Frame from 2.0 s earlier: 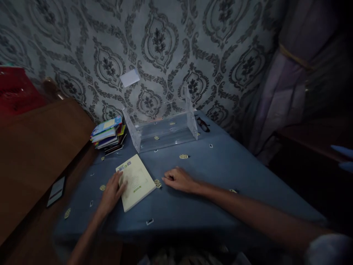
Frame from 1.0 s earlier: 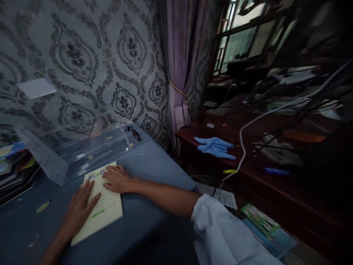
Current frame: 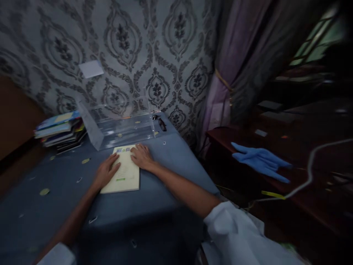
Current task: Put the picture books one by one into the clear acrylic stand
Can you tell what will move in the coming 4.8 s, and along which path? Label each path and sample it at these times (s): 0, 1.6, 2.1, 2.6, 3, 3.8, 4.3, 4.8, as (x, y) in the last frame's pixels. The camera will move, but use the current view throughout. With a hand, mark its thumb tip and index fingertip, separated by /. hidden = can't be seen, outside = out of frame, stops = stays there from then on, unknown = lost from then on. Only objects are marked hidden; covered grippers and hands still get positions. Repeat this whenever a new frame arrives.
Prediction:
cream and green picture book: (122, 169) (131, 168) (125, 156) (123, 166) (125, 168) stops
left hand: (119, 163)/(118, 156) (127, 156)/(127, 148) (122, 152)/(121, 151) (119, 153)/(120, 150) (118, 152)/(120, 151) (117, 151)/(122, 147) (118, 151)/(122, 146) (121, 152)/(127, 147)

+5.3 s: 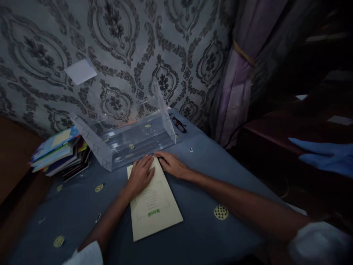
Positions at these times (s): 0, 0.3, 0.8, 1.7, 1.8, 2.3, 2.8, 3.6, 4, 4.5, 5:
cream and green picture book: (151, 196) (151, 196) (150, 194) (148, 192) (149, 192) (150, 191) (150, 191) (147, 196) (147, 196) (147, 196) (144, 199)
left hand: (152, 168)/(154, 159) (153, 168)/(156, 159) (156, 177)/(162, 169) (175, 244)/(184, 224) (171, 234)/(180, 219) (129, 175)/(132, 168) (129, 196)/(133, 189) (134, 253)/(140, 239) stops
right hand: (160, 160)/(152, 154) (161, 159)/(152, 153) (160, 161)/(152, 157) (159, 162)/(151, 158) (159, 163)/(151, 158) (156, 167)/(150, 164) (156, 168)/(150, 164) (150, 176)/(145, 172) (123, 209)/(118, 191) (143, 180)/(144, 163) (151, 225)/(144, 196)

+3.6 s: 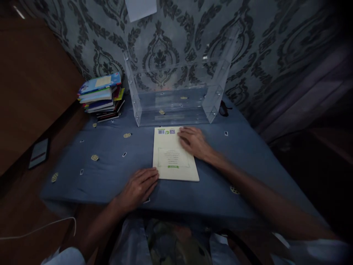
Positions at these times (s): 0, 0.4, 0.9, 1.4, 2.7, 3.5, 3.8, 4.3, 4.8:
cream and green picture book: (173, 152) (173, 152) (173, 152) (171, 153) (174, 150) (175, 149) (178, 169) (182, 213) (185, 213)
left hand: (156, 182)/(163, 176) (155, 182)/(163, 175) (154, 182)/(161, 176) (155, 183)/(161, 177) (172, 187)/(173, 151) (171, 146)/(169, 129) (172, 168)/(170, 144) (176, 212)/(175, 173) (165, 188)/(174, 170)
right hand: (178, 140)/(173, 136) (148, 154)/(145, 142) (170, 141)/(173, 128) (171, 173)/(170, 151) (175, 180)/(169, 155) (178, 143)/(175, 128) (183, 164)/(180, 144) (211, 240)/(196, 199) (210, 198)/(196, 183)

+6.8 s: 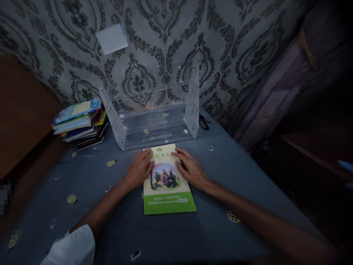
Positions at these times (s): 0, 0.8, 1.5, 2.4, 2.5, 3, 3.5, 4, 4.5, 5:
cream and green picture book: (166, 177) (166, 178) (165, 177) (165, 173) (165, 170) stops
left hand: (153, 162)/(154, 153) (173, 157)/(177, 148) (177, 167)/(184, 161) (177, 207)/(195, 200) (177, 204)/(195, 198) (152, 158)/(158, 152) (140, 153)/(147, 146) (138, 153)/(146, 146) (142, 154)/(147, 147) (142, 155)/(147, 148)
right hand: (177, 162)/(170, 154) (181, 158)/(181, 140) (186, 156)/(184, 139) (184, 158)/(177, 146) (184, 158)/(177, 146) (181, 160)/(173, 156) (153, 159)/(146, 155) (145, 179)/(138, 173) (145, 208)/(137, 191) (164, 160)/(160, 149)

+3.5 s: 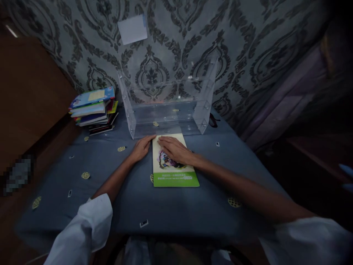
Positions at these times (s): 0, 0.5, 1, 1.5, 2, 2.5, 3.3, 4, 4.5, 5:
cream and green picture book: (172, 158) (171, 159) (171, 159) (172, 159) (172, 159) (170, 161) (151, 154) (155, 151) stops
left hand: (149, 142)/(157, 136) (148, 142)/(156, 136) (151, 143)/(157, 137) (152, 143)/(156, 138) (156, 146)/(157, 140) (158, 145)/(160, 141) (174, 150)/(176, 143) (174, 155)/(177, 149) (170, 144)/(173, 146) (173, 152)/(175, 148)
right hand: (162, 148)/(156, 144) (155, 164)/(147, 159) (154, 188)/(146, 174) (172, 149)/(169, 140) (174, 147)/(173, 138) (177, 149)/(174, 142) (173, 168)/(171, 160) (175, 163)/(169, 153) (80, 262)/(84, 263) (98, 260)/(113, 255)

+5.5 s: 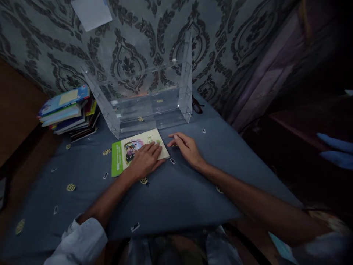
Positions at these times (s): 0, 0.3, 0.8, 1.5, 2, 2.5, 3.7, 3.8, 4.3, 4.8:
cream and green picture book: (138, 152) (139, 152) (138, 152) (139, 151) (155, 155) stops
left hand: (165, 160)/(163, 149) (164, 157)/(163, 150) (164, 157)/(164, 151) (124, 157)/(121, 148) (148, 192)/(144, 169) (146, 187)/(146, 178) (144, 182)/(144, 179) (143, 174)/(144, 169) (154, 153)/(156, 141) (148, 148)/(151, 138)
right hand: (173, 135)/(167, 138) (171, 137)/(165, 139) (168, 144)/(162, 146) (163, 158)/(162, 157) (179, 145)/(178, 145) (155, 170)/(150, 170) (151, 184)/(145, 182) (151, 184)/(144, 182) (152, 186)/(144, 182) (152, 148)/(146, 140)

